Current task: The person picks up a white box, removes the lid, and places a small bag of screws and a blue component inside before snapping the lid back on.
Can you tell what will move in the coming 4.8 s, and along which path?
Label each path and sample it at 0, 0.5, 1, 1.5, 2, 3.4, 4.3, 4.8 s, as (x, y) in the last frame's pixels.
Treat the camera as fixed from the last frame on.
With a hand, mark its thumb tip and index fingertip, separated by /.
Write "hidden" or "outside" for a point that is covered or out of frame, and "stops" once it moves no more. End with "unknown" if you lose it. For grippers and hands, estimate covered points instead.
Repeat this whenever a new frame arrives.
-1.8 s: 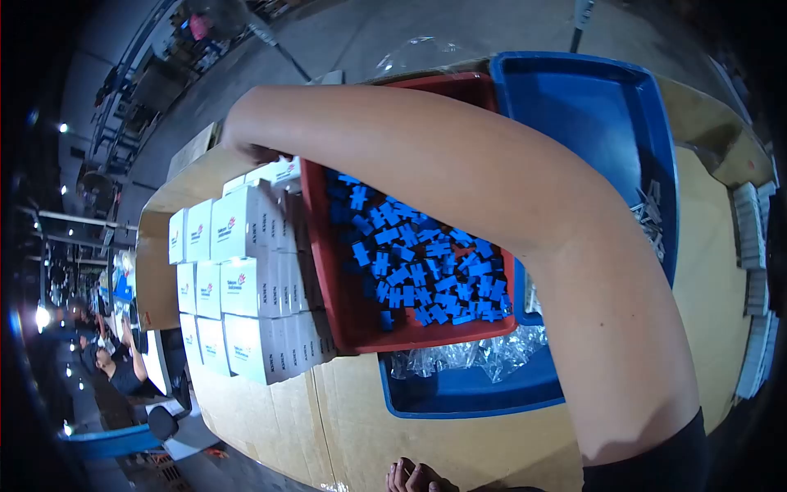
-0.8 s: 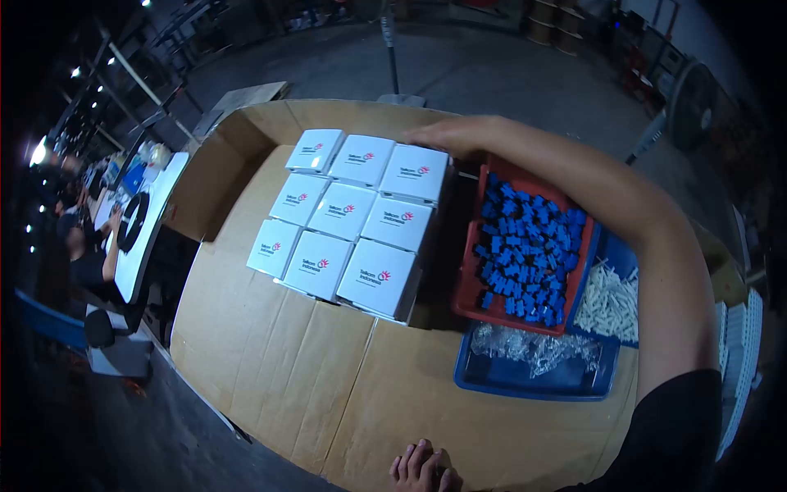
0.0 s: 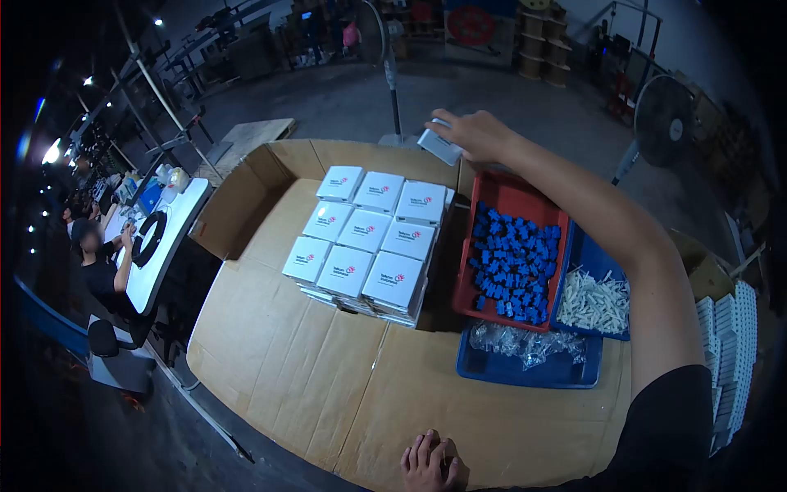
white plastic box base: (438, 148) (575, 187) (569, 434) (571, 467) outside outside stops
white box lid with logo: (441, 140) (589, 190) (575, 433) (574, 469) outside outside stops
left hand: (455, 460)/(443, 441) (460, 469)/(444, 449) (451, 479)/(447, 469) (487, 487)/(487, 474) outside outside outside/(503, 480) outside/(501, 486)
right hand: (467, 151)/(433, 125) (590, 224)/(583, 191) (591, 445)/(593, 409) (558, 478)/(590, 453) outside outside outside outside

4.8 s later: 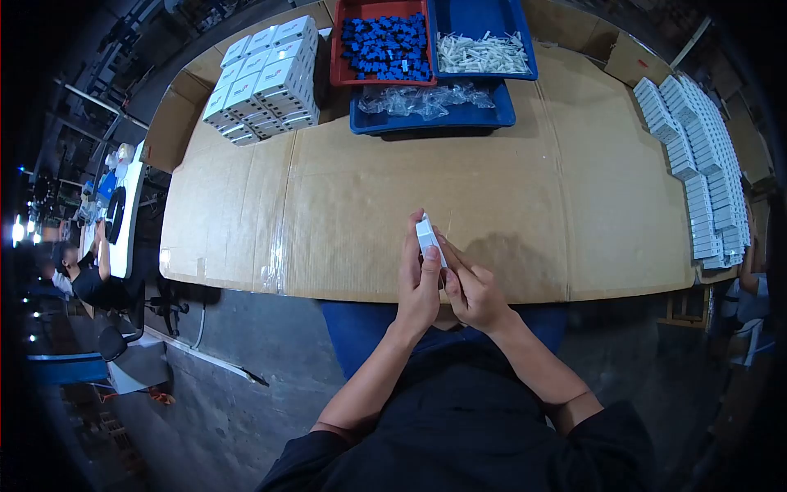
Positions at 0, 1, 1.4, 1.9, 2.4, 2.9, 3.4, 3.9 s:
white plastic box base: (427, 240) (436, 260) (432, 263) (419, 268) (426, 271) (422, 243) (444, 256) (440, 248)
white box lid with logo: (435, 240) (444, 260) (441, 262) (427, 267) (435, 267) (435, 239) (458, 257) (455, 245)
left hand: (430, 246)/(424, 216) (453, 299)/(421, 222) (440, 293)/(421, 225) (416, 302)/(411, 235) (415, 297)/(419, 239) (432, 269)/(414, 217) (437, 246)/(469, 245) (425, 241)/(457, 238)
right hand: (445, 273)/(439, 238) (446, 265)/(440, 238) (438, 270)/(442, 240) (424, 276)/(422, 244) (439, 273)/(429, 248) (445, 274)/(441, 232) (443, 297)/(459, 227) (450, 283)/(453, 217)

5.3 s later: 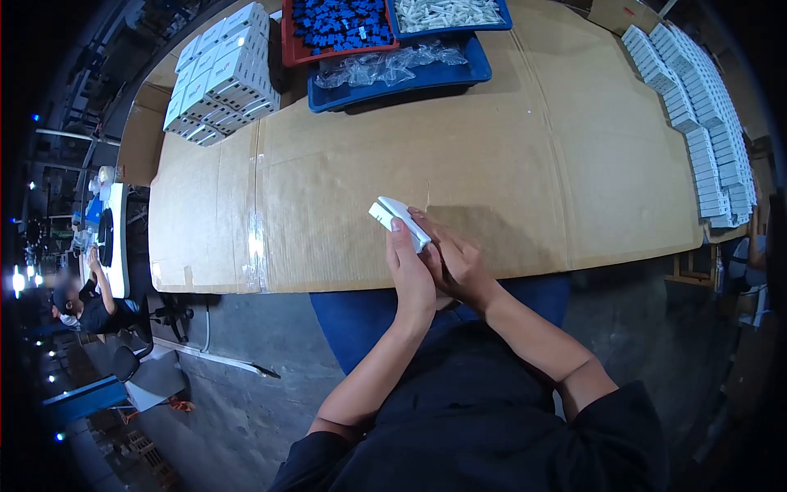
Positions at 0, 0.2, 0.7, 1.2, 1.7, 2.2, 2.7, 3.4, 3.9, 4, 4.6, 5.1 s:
white plastic box base: (393, 225) (396, 226) (389, 231) (378, 227) (417, 220) (392, 221) (398, 239) (377, 241) (442, 246) (445, 247) (430, 242) (419, 249)
white box lid with logo: (403, 219) (406, 219) (400, 224) (391, 220) (426, 216) (407, 225) (413, 238) (396, 242) (453, 248) (456, 250) (439, 239) (429, 247)
left hand: (390, 219)/(418, 223) (393, 220)/(420, 224) (386, 224)/(414, 235) (376, 226)/(375, 198) (437, 255)/(380, 182) (400, 251)/(375, 180) (397, 281)/(389, 192) (373, 277)/(367, 188) (450, 291)/(435, 194) (458, 292)/(440, 197) (458, 267)/(416, 202) (428, 266)/(409, 217)
right hand: (428, 243)/(420, 215) (429, 244)/(421, 217) (423, 248)/(416, 220) (420, 244)/(407, 212) (427, 222)/(422, 201) (411, 271)/(412, 215) (429, 281)/(423, 225) (448, 220)/(425, 197) (463, 222)/(430, 226) (464, 218)/(430, 225) (440, 233)/(423, 219) (435, 245)/(410, 235)

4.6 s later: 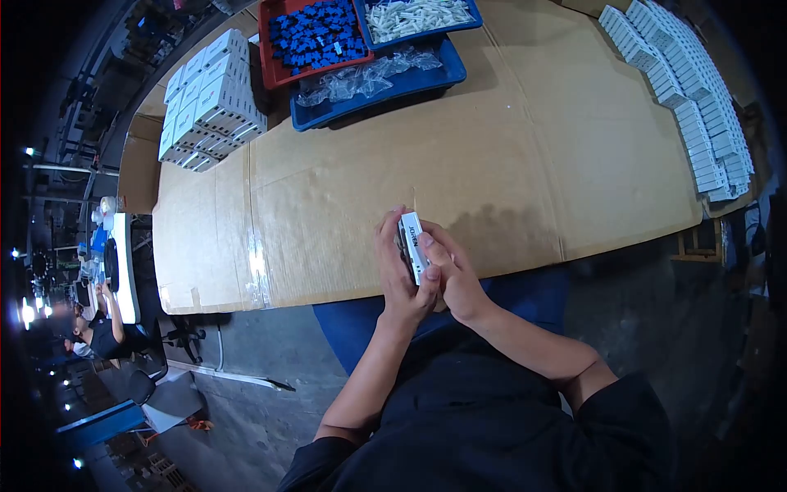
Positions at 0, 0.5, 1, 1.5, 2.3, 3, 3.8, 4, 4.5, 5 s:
white plastic box base: (413, 247) (402, 255) (395, 264) (386, 250) (413, 259) (419, 242) (397, 267) (397, 264) (391, 258) (413, 261)
white box lid with logo: (422, 244) (412, 253) (406, 261) (401, 240) (426, 256) (430, 238) (407, 262) (407, 260) (405, 249) (431, 259)
left hand: (440, 270)/(397, 210) (410, 271)/(391, 225) (398, 278)/(381, 230) (355, 236)/(390, 209) (390, 237)/(432, 229) (443, 273)/(395, 210) (398, 285)/(386, 231) (403, 283)/(384, 226) (360, 238)/(403, 215) (393, 236)/(439, 226)
right hand: (422, 237)/(407, 226) (417, 250)/(395, 242) (412, 255)/(394, 271) (416, 284)/(414, 215) (420, 296)/(420, 229) (431, 230)/(417, 227) (416, 251)/(406, 281) (415, 251)/(398, 256) (412, 294)/(406, 225) (426, 297)/(412, 231)

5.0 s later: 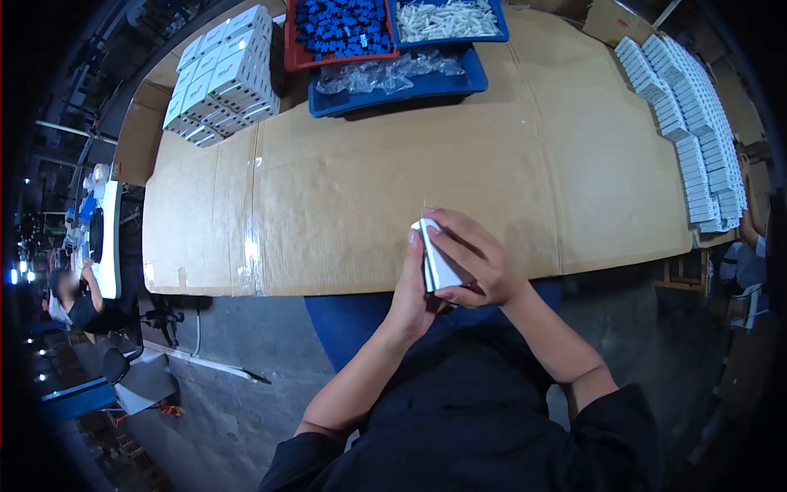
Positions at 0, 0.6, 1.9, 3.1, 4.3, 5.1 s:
white plastic box base: (427, 258) (395, 231) (394, 247) (402, 239) (380, 241) (414, 253)
white box lid with logo: (445, 258) (413, 228) (405, 241) (414, 239) (391, 238) (429, 253)
left hand: (409, 231)/(452, 227) (385, 227)/(388, 198) (393, 243)/(419, 250) (389, 246)/(387, 200) (369, 255)/(368, 203) (415, 275)/(391, 198)
right hand: (439, 295)/(432, 227) (438, 263)/(428, 213) (425, 265)/(420, 239) (416, 274)/(417, 229) (412, 263)/(401, 230) (454, 217)/(406, 230)

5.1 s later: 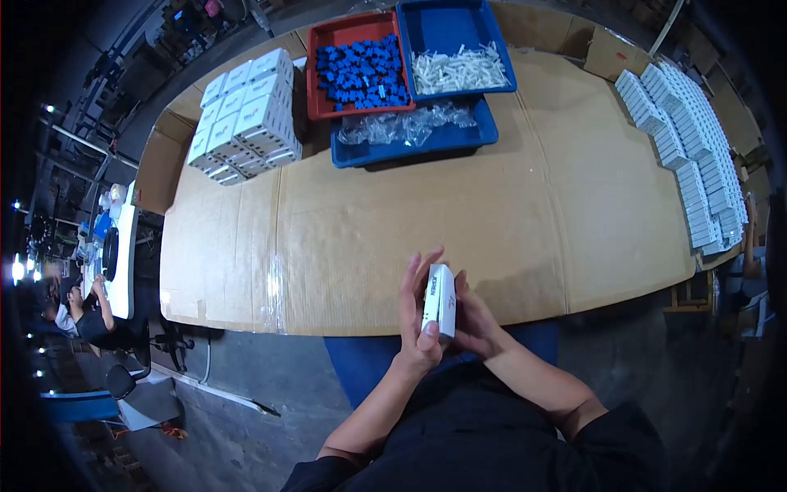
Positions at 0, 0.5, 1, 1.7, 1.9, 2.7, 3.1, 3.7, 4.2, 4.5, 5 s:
white plastic box base: (434, 301) (423, 299) (419, 305) (426, 276) (416, 289) (442, 306) (424, 284) (394, 255) (391, 245) stops
white box lid with logo: (448, 301) (434, 300) (428, 300) (435, 274) (431, 281) (459, 293) (474, 259) (458, 254) (453, 247) stops
small clear bag of screws: hidden hidden hidden hidden hidden hidden hidden hidden hidden (455, 122) (439, 247)
left hand: (437, 323)/(414, 253) (421, 327)/(412, 262) (439, 341)/(409, 270) (446, 303)/(412, 255) (407, 284)/(425, 258) (414, 290)/(453, 281) (412, 284)/(411, 257) (419, 299)/(412, 269) (422, 287)/(405, 253) (410, 285)/(393, 256) (420, 260)/(425, 252)
right hand: (469, 268)/(425, 279) (456, 274)/(437, 270) (427, 297)/(416, 275) (442, 286)/(433, 263) (437, 325)/(443, 255) (467, 326)/(450, 266) (462, 277)/(476, 242) (458, 292)/(458, 264) (453, 151)/(467, 143) (446, 132)/(466, 129) (454, 240)/(459, 234)

